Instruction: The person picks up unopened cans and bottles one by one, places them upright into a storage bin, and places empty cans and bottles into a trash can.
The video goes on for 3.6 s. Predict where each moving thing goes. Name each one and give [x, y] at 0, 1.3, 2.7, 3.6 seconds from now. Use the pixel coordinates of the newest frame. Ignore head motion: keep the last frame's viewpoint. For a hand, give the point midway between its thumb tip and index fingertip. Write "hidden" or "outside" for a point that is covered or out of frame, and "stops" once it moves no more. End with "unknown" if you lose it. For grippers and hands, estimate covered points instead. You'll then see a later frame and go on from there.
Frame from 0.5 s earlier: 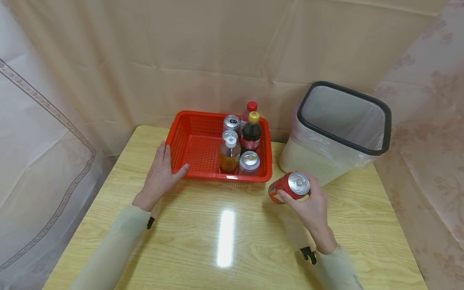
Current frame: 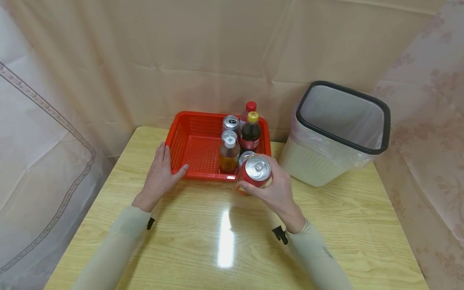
red drink can: [253, 175] [199, 147] hidden hidden
right hand: [248, 169] [193, 141] [203, 161] [198, 162]

